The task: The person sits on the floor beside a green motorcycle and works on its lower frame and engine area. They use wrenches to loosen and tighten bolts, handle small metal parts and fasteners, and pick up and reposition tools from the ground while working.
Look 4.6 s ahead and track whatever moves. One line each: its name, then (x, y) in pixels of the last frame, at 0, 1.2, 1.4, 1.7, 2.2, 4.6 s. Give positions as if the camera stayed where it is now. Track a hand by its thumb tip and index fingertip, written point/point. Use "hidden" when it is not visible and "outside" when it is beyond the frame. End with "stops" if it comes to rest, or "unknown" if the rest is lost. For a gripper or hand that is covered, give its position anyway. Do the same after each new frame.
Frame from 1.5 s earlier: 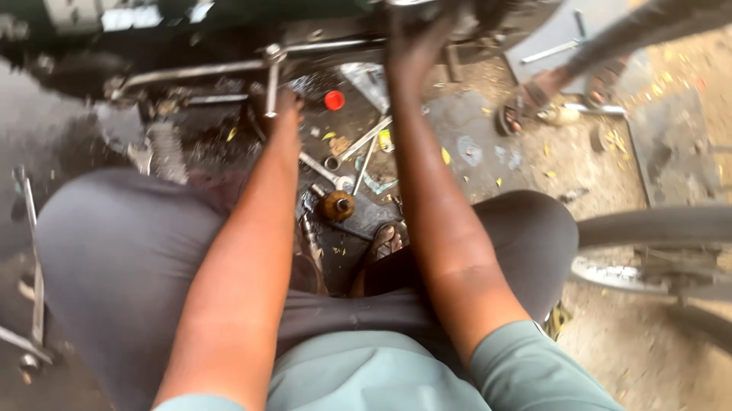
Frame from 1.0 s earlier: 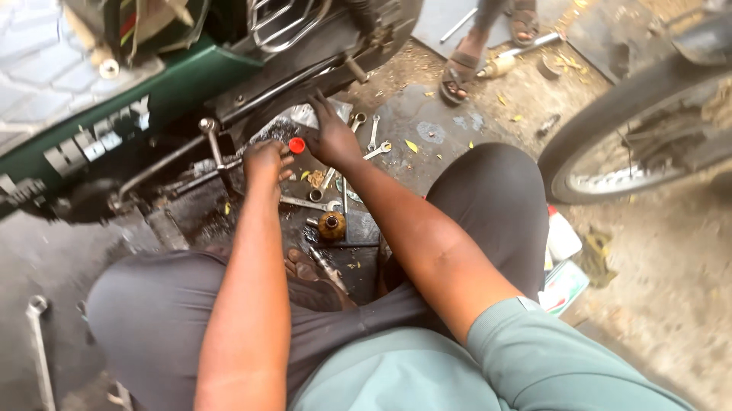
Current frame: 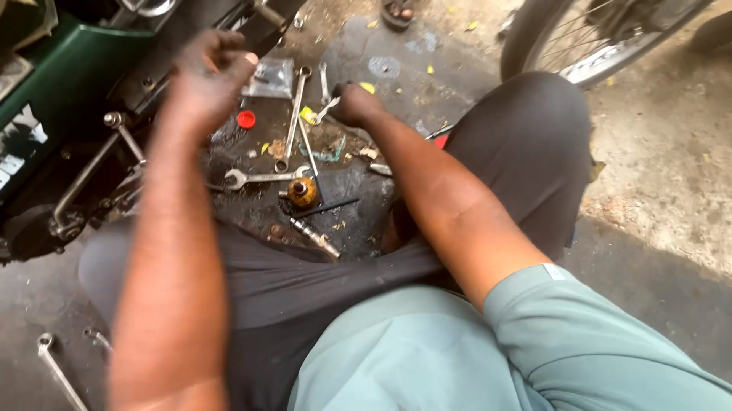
left hand: (244, 55)/(231, 39) (245, 53)/(226, 25) (238, 54)/(220, 32) (223, 46)/(202, 16) (241, 37)/outside (232, 20)/outside
right hand: (328, 110)/(335, 96) (355, 142)/(358, 139) (347, 145)/(347, 141) (355, 147)/(354, 149) (323, 47)/(323, 51) outside

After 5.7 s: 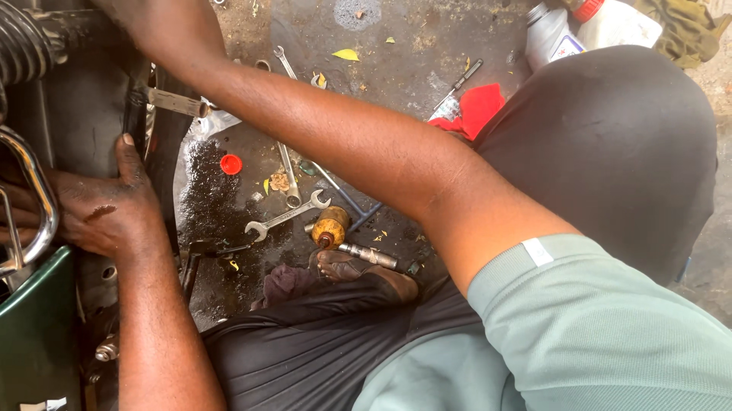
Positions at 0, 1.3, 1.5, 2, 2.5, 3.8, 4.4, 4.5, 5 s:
left hand: (127, 169)/(23, 176) (136, 152)/(102, 170) (131, 153)/(102, 165) (122, 166)/(93, 160) (128, 165)/(109, 160) (135, 161)/(48, 116) (165, 144)/(58, 92) (162, 145)/(59, 92) (164, 153)/(64, 90)

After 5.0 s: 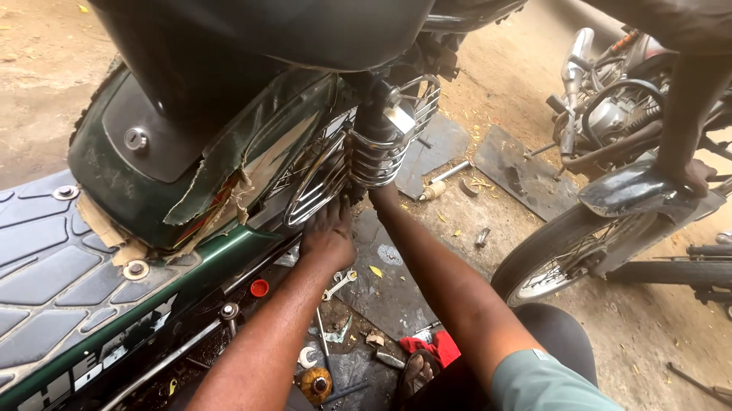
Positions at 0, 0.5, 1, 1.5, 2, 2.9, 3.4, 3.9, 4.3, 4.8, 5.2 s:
small metal bolt: hidden hidden hidden hidden hidden hidden hidden hidden hidden (293, 256) (277, 241)
left hand: (346, 241)/(340, 192) (346, 241)/(339, 191) (349, 247)/(340, 196) (345, 242)/(328, 186) (354, 239)/(338, 187) (360, 236)/(348, 200) (338, 249)/(315, 212) (285, 236)/(260, 222) (277, 255)/(250, 245) (272, 262)/(257, 238) (273, 232)/(265, 221)
right hand: (367, 139)/(350, 131) (358, 128)/(346, 124) (353, 115)/(341, 121) (375, 175)/(367, 187) (348, 298)/(348, 290) (353, 289)/(352, 283) (362, 287)/(357, 280) (348, 291)/(352, 287) (338, 281)/(337, 272) (296, 257)/(292, 256) (282, 244)/(277, 239)

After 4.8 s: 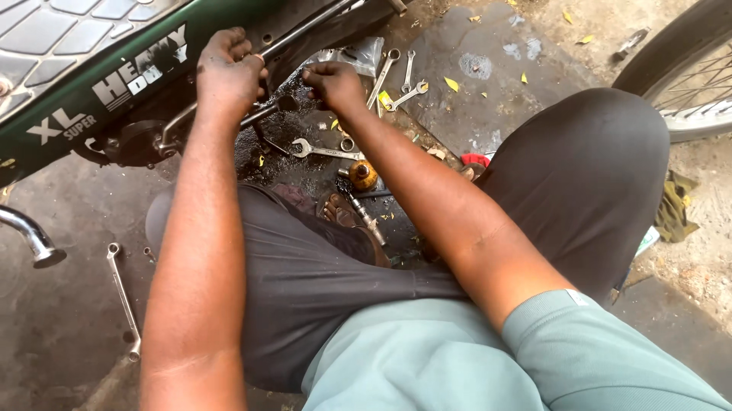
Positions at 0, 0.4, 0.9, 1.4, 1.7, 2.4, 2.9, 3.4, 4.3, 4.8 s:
small metal bolt: (305, 73) (285, 52) (266, 36) (252, 50) (255, 51) hidden hidden hidden hidden hidden
left hand: (254, 59)/(240, 32) (221, 2)/outside outside (162, 7)/outside (167, 15)/(154, 1) (162, 20)/(147, 3) (155, 19)/(143, 2) stops
right hand: (305, 74)/(306, 75) (287, 55)/(287, 52) (266, 33)/(268, 41) (251, 44)/(260, 51) (253, 47)/(253, 57) (252, 42)/(248, 61) (249, 39)/(248, 64) (249, 49)/(249, 61) (252, 48)/(251, 65) (242, 49)/(254, 64)

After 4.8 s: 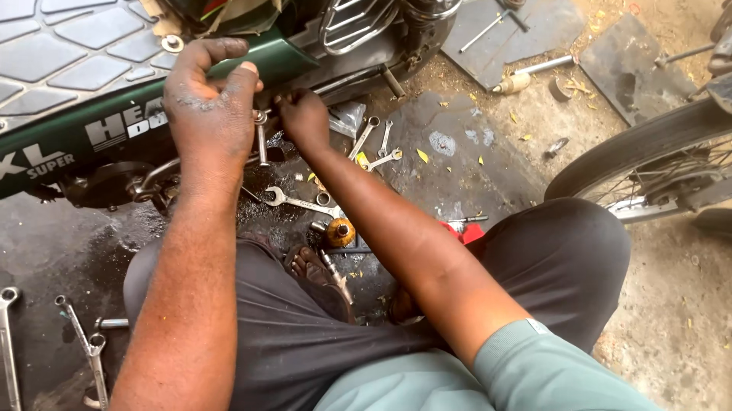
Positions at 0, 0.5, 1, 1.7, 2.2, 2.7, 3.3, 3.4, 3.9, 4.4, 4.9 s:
left hand: (250, 71)/(240, 53) (247, 71)/(238, 52) (255, 74)/(250, 60) (223, 115)/(228, 110) (322, 70)/(330, 75) (327, 73)/(335, 72) (340, 63)/(332, 45) (343, 68)/(335, 48) (363, 89)/(359, 72) (366, 90)/(362, 72) (362, 95)/(353, 79)
right hand: (275, 95)/(281, 110) (276, 94)/(280, 110) (288, 103)/(290, 119) (390, 190)/(394, 194) (382, 221)/(385, 224) (384, 215)/(387, 215) (355, 226)/(359, 223) (354, 221)/(357, 219) (366, 223)/(365, 217) (365, 222)/(366, 219) (352, 173)/(357, 172)

